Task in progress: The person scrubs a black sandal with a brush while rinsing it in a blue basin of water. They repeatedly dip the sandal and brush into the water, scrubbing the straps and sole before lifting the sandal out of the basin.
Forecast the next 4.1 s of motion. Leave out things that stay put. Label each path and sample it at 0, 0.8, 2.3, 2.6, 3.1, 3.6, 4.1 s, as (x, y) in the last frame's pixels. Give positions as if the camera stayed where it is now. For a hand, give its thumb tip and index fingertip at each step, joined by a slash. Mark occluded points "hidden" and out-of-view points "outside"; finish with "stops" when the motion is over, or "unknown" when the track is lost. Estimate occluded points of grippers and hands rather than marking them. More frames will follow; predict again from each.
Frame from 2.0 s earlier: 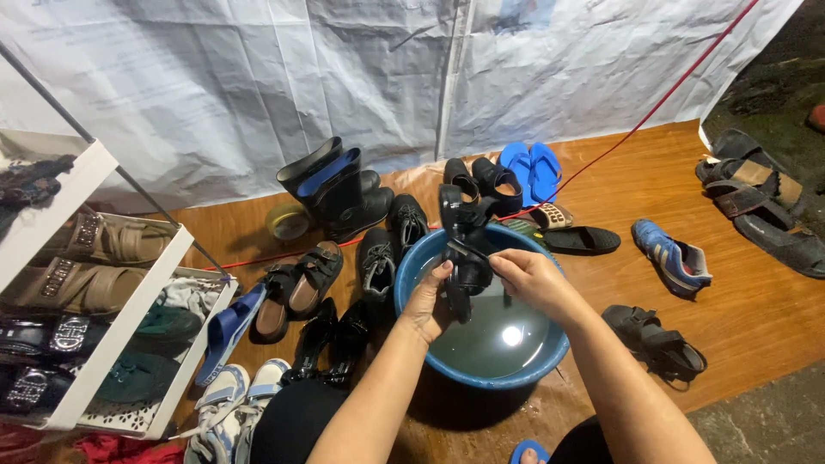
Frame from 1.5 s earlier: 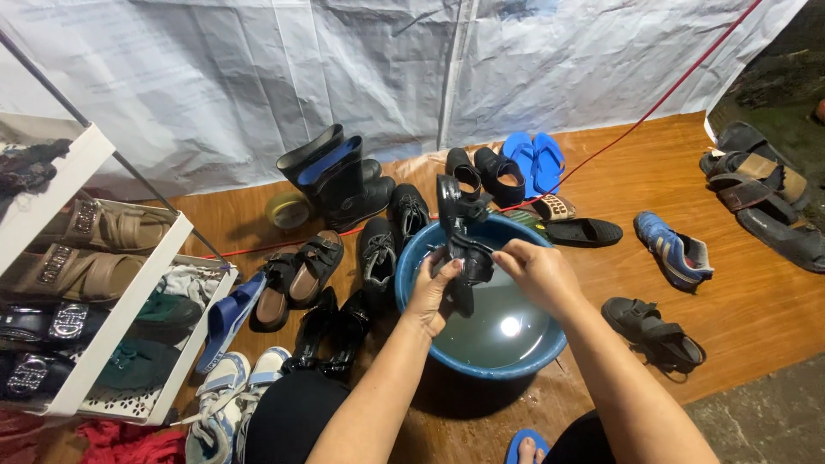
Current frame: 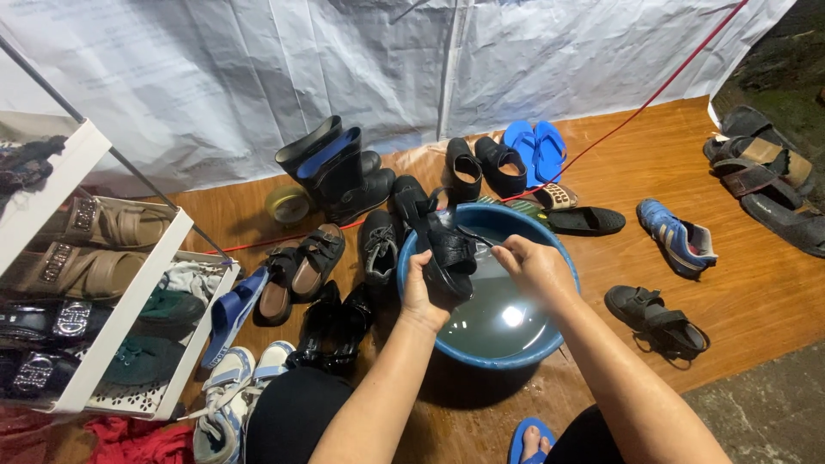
black strappy sandal: (436, 245) (434, 237) (496, 243) (572, 228) (556, 229) (529, 233) (506, 246)
small dark toothbrush-style brush: (482, 240) (473, 260) hidden hidden hidden hidden (504, 242)
left hand: (427, 249)/(444, 248) (409, 248)/(438, 241) (441, 237)/(492, 247) (477, 337)/(471, 304) (476, 331)/(474, 323) (501, 240)/(513, 206) (510, 279)/(508, 251)
right hand: (496, 253)/(502, 259) (479, 267)/(483, 272) (523, 264)/(524, 228) (562, 248)/(582, 227) (547, 249)/(569, 231) (533, 260)/(543, 233) (526, 275)/(525, 245)

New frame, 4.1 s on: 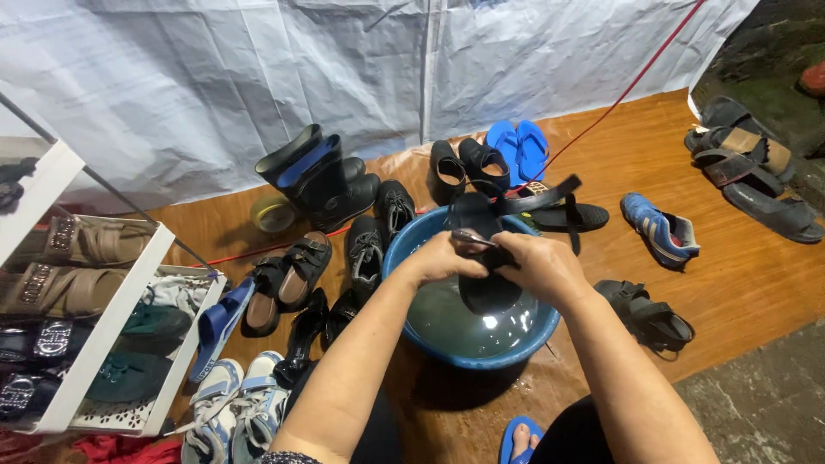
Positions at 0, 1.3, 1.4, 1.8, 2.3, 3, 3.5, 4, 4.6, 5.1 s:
black strappy sandal: (482, 245) (470, 255) (459, 248) (441, 238) (442, 231) (440, 233) (443, 231) (469, 224) (454, 227) (449, 229)
small dark toothbrush-style brush: (480, 241) (482, 247) (484, 230) (480, 235) (490, 232) (488, 238) (473, 230) (470, 228) (461, 237) (467, 232)
left hand: (487, 278)/(486, 250) (469, 262)/(468, 250) (474, 257)/(471, 248) (474, 258)/(468, 245) (470, 263)/(462, 258) (457, 262)/(454, 259) (456, 268)/(452, 262) (461, 277)/(466, 271) (457, 270)/(459, 263) (456, 271)/(455, 264)
right hand: (503, 273)/(500, 243) (499, 263)/(491, 247) (506, 252)/(498, 237) (501, 258)/(496, 243) (510, 252)/(504, 238) (506, 261)/(499, 243) (492, 253)/(484, 236) (492, 252)/(483, 235) (484, 257)/(476, 243) (493, 252)/(481, 239)

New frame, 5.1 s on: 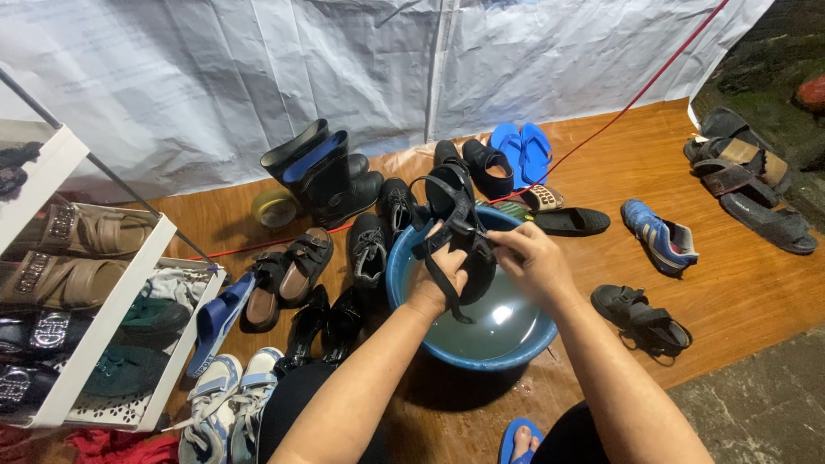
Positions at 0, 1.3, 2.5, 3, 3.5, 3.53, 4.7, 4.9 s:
black strappy sandal: (459, 229) (460, 226) (474, 231) (498, 255) (444, 229) (444, 229) (436, 235) (433, 238)
small dark toothbrush-style brush: (476, 233) (477, 233) (513, 220) (536, 213) (489, 238) stops
left hand: (464, 272)/(463, 265) (470, 276)/(466, 269) (477, 289)/(473, 281) (488, 305)/(490, 290) (453, 260)/(445, 255) stops
right hand: (500, 254)/(489, 240) (498, 254)/(491, 237) (521, 241)/(522, 224) (539, 230)/(540, 216) (502, 255)/(498, 237) stops

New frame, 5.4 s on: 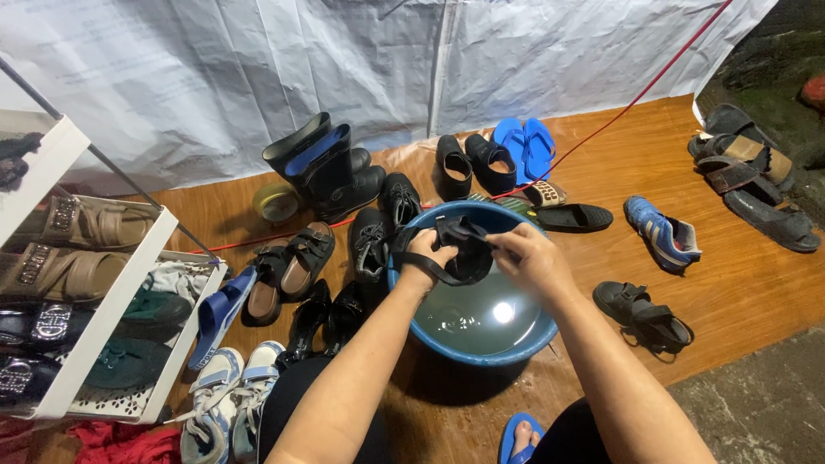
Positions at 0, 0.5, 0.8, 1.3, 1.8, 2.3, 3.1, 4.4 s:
black strappy sandal: (449, 250) (443, 243) (437, 234) (427, 229) (425, 238) (425, 237) (435, 232) (415, 271)
small dark toothbrush-style brush: (477, 236) (488, 222) (492, 218) (486, 227) (476, 235) (504, 210) (475, 243) (469, 252)
left hand: (462, 250)/(451, 247) (450, 234)/(443, 236) (441, 232)/(436, 229) (445, 226)/(436, 237) (450, 235)/(442, 239) (455, 232)/(445, 234) (444, 223)/(443, 222) (457, 256)/(449, 250)
right hand: (496, 257)/(488, 242) (509, 245)/(502, 227) (509, 241)/(505, 226) (504, 245)/(497, 228) (495, 251)/(492, 243) (510, 229)/(523, 221) (483, 260)/(488, 249) (487, 266)/(489, 258)

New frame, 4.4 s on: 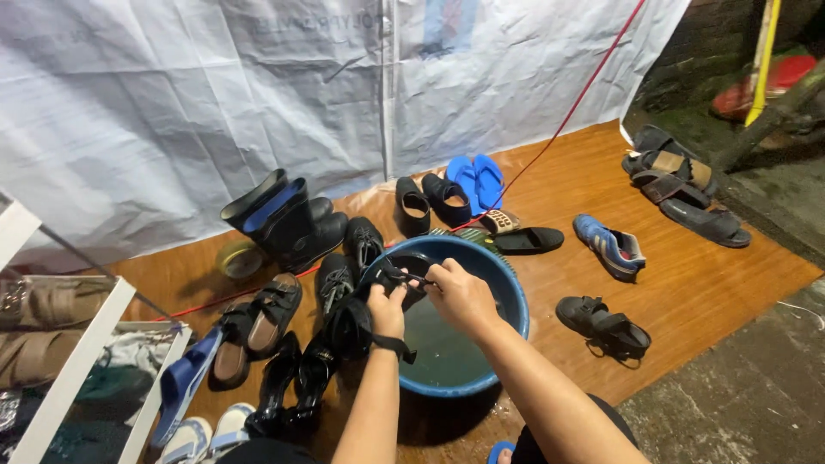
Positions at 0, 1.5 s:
small dark toothbrush-style brush: (415, 277) (437, 274)
left hand: (408, 283)/(401, 279) (416, 304)/(410, 311)

